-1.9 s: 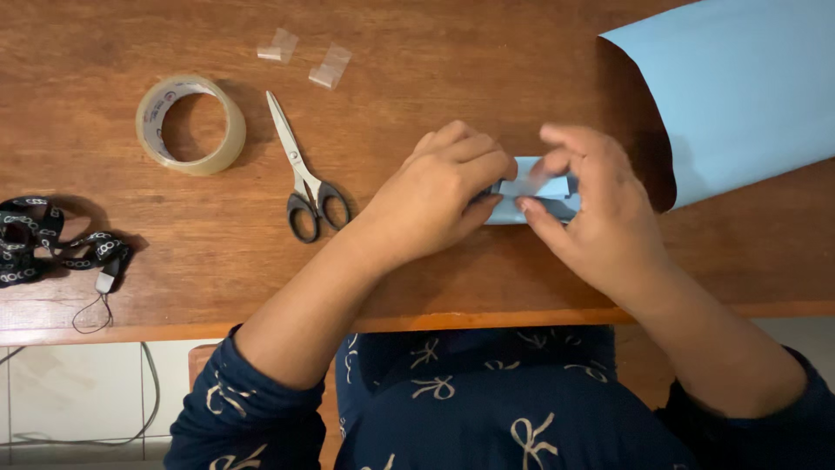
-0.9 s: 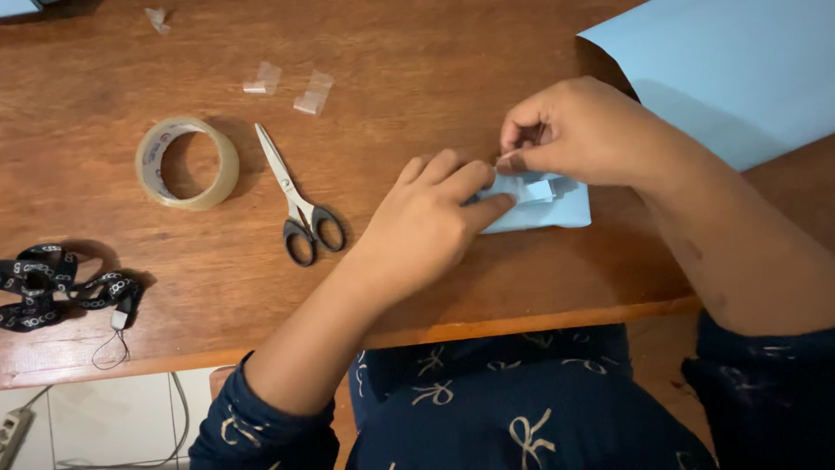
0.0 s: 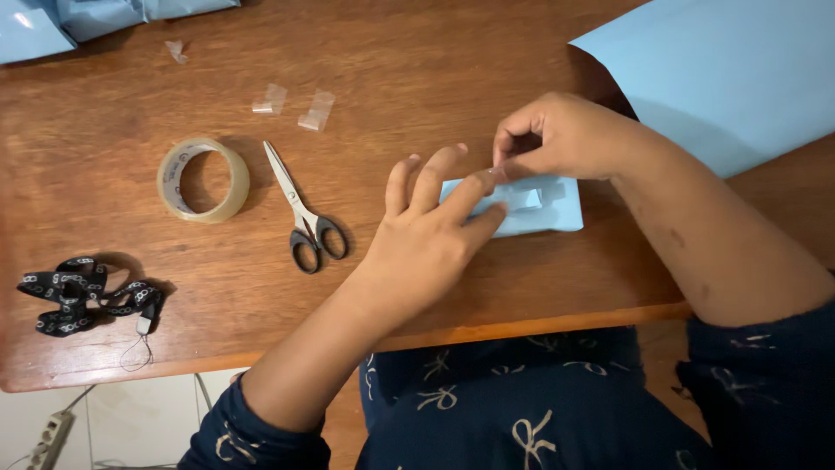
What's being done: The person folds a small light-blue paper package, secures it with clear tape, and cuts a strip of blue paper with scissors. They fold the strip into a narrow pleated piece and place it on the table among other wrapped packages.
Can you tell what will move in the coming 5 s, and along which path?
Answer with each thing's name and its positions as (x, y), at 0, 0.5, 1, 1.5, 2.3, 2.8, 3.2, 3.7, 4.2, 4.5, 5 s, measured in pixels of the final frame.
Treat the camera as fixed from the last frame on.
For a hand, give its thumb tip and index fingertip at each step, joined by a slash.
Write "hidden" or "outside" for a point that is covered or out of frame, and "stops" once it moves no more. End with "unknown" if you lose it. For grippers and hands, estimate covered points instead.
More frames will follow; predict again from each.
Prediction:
small light-blue package with pleated fan: (514, 209) (516, 213) (503, 214) (498, 223) (476, 227) (482, 249) (485, 245) (484, 234) (483, 230) (490, 229) (491, 229)
left hand: (482, 230)/(496, 211) (462, 229)/(490, 215) (478, 250)/(491, 214) (472, 235)/(465, 195) (465, 229)/(455, 190) (471, 240)/(480, 200) (487, 268)/(473, 195) (488, 252)/(473, 197) (492, 240)/(479, 212) (487, 238)/(477, 217) (487, 235)/(474, 202)
right hand: (501, 181)/(508, 173) (512, 156)/(500, 156) (538, 181)/(497, 193) (534, 184)/(494, 183) (507, 247)/(500, 236) (498, 229)/(495, 208) (514, 288)/(475, 217) (499, 242)/(483, 219) (501, 248)/(488, 220) (517, 252)/(491, 210) (510, 242)/(509, 232)

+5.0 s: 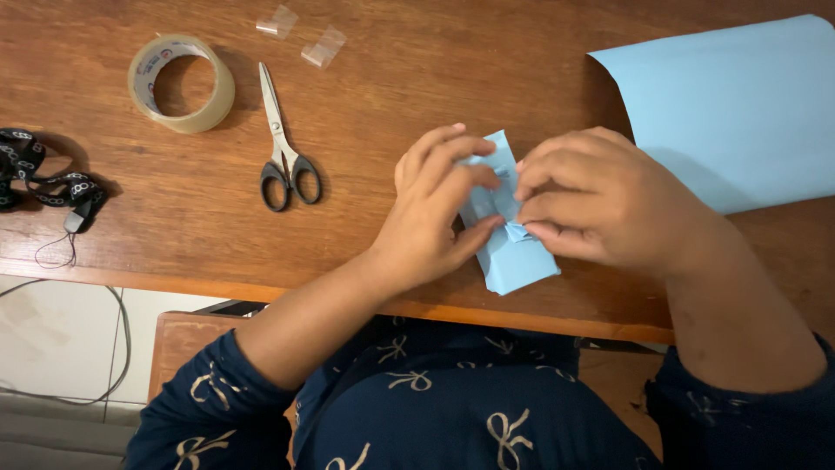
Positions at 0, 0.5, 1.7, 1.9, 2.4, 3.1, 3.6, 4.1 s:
small light-blue package with pleated fan: (505, 215) (503, 204) (509, 216) (523, 207) (527, 203) (525, 213) (522, 213) (512, 200)
left hand: (496, 222)/(495, 184) (497, 219)/(496, 193) (500, 202)/(497, 182) (510, 205)/(509, 176) (516, 207)/(518, 180) (517, 215)/(513, 204) (518, 221)/(517, 205) (485, 173)/(488, 169)
right hand: (523, 232)/(525, 221) (522, 210)/(525, 204) (532, 200)/(529, 193) (548, 192)/(530, 178) (548, 205)/(536, 182) (538, 219)/(543, 199) (538, 211)/(545, 205) (604, 172)/(599, 161)

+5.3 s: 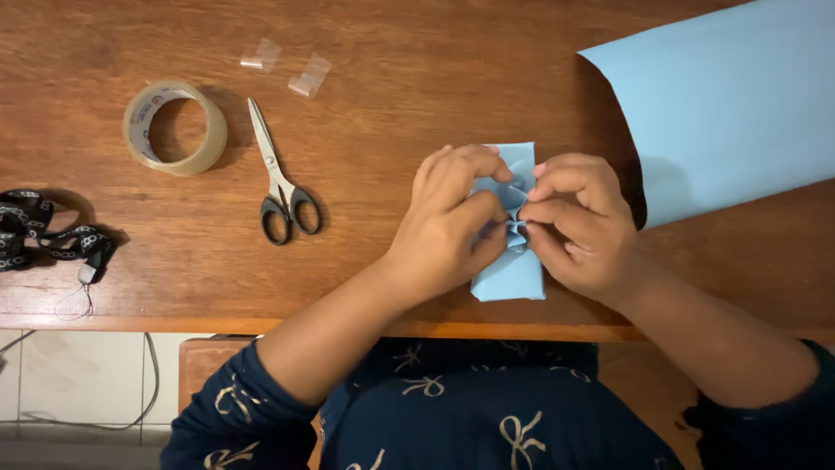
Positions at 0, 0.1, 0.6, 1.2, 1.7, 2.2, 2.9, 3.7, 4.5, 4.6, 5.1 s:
small light-blue package with pleated fan: (509, 223) (510, 220) (508, 224) (502, 225) (498, 228) (489, 234) (476, 269) stops
roll of clear tape: (175, 128) (175, 128) (175, 128) (175, 128) (175, 128) (175, 128) (108, 167) (281, 307) (237, 357) (223, 384) (124, 311)
left hand: (500, 229)/(492, 219) (503, 225)/(498, 214) (509, 230)/(503, 213) (505, 228)/(500, 209) (508, 231)/(504, 216) (489, 224)/(492, 210) (199, 81)/(190, 61) (293, 328)/(295, 328) (310, 367)/(286, 336) (291, 386)/(257, 320) (214, 284)/(189, 279)
right hand: (523, 220)/(523, 219) (527, 214)/(529, 214) (531, 217)/(534, 215) (528, 220)/(533, 210) (528, 225)/(534, 210) (538, 214)/(546, 207) (557, 195)/(563, 187) (405, 243)/(374, 188) (344, 275)/(351, 276) (321, 315)/(308, 307) (298, 208)/(306, 202)

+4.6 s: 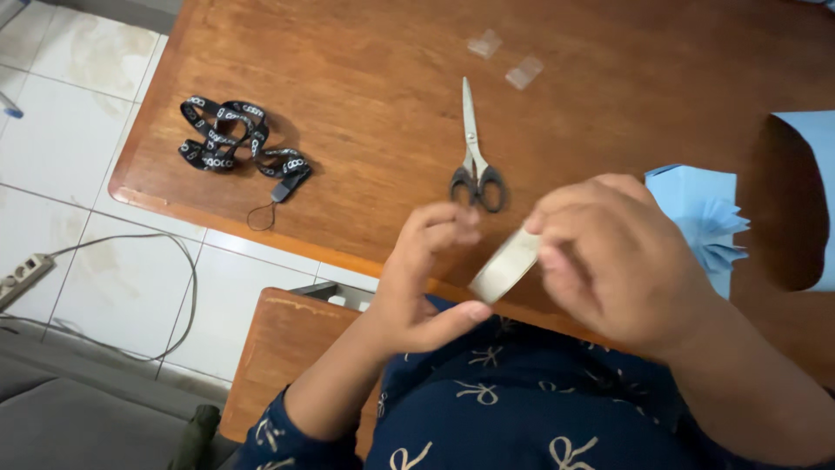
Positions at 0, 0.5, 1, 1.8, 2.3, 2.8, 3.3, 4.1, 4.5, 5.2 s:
roll of clear tape: (509, 264) (449, 184) (429, 206) (420, 215) (444, 210) (460, 191) (480, 115) (467, 36) stops
black-handled scissors: (474, 154) (474, 154) (469, 145) (495, 146) (560, 157) (552, 132) (594, 116) (647, 86) (640, 94) (648, 95)
small piece of clear tape: hidden hidden hidden hidden hidden hidden hidden (521, 69) (637, 130) (780, 192)
left hand: (486, 310)/(472, 245) (442, 205)/(430, 194) (394, 147)/(405, 134) (389, 170)/(404, 140) (419, 126)/(456, 138) (436, 99)/(463, 102) (477, 137)/(442, 32) (524, 145)/(507, 74) (613, 201)/(621, 145) (726, 203)/(763, 191)
right hand: (539, 251)/(547, 235) (494, 169)/(498, 167) (469, 196)/(486, 168) (518, 211)/(515, 160) (608, 220)/(573, 138) (597, 178)/(567, 127) (629, 152)/(602, 111) (674, 123)/(679, 96) (670, 124)/(676, 102) (774, 186)/(802, 193)

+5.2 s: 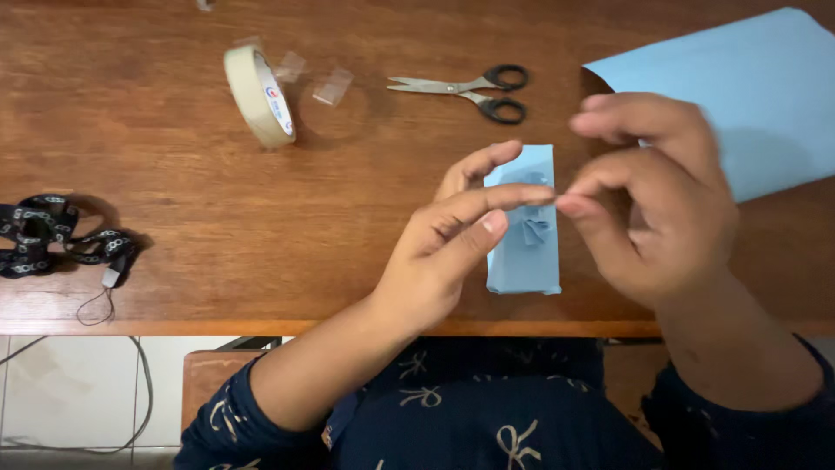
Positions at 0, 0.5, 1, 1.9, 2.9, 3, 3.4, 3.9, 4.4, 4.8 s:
small piece of clear tape: (553, 198) (569, 218) (557, 227) (530, 234) (540, 222) (539, 223) hidden hidden hidden hidden
left hand: (505, 224)/(539, 201) (527, 236)/(533, 209) (523, 240)/(524, 225) (512, 238)/(512, 233) (512, 227)/(511, 223) (513, 227)/(512, 223) (516, 230)/(513, 224) (525, 235)/(520, 230) (527, 234)/(522, 227) (493, 219)/(500, 194)
right hand: (551, 192)/(577, 192) (581, 223)/(591, 212) (567, 239)/(577, 226) (527, 245)/(545, 232) (532, 242)/(566, 231) (528, 240)/(555, 227) (530, 241)/(546, 212) (535, 235)/(546, 226) (541, 230)/(551, 223) (600, 194)/(601, 189)

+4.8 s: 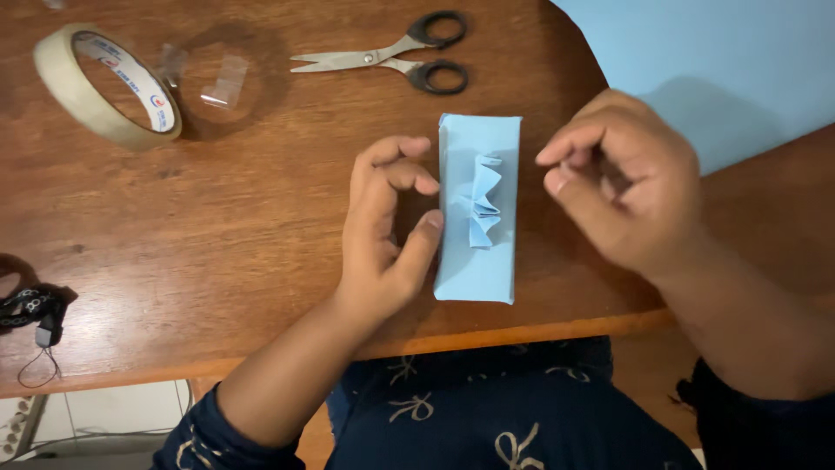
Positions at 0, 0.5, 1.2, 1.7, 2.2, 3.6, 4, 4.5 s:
small light-blue package with pleated fan: (478, 209) (460, 189) (297, 151) outside outside outside stops
left hand: (429, 216)/(430, 188) (428, 188)/(366, 106) (223, 195)/(161, 95) outside outside (351, 144)/(332, 100) (636, 135)/(633, 57) (631, 103)/(641, 96)
right hand: (546, 171)/(546, 165) (568, 230)/(480, 108) (390, 197)/(362, 89) (37, 25)/outside outside (578, 51)/(572, 27) (665, 143)/(675, 84) (651, 64)/(654, 73)

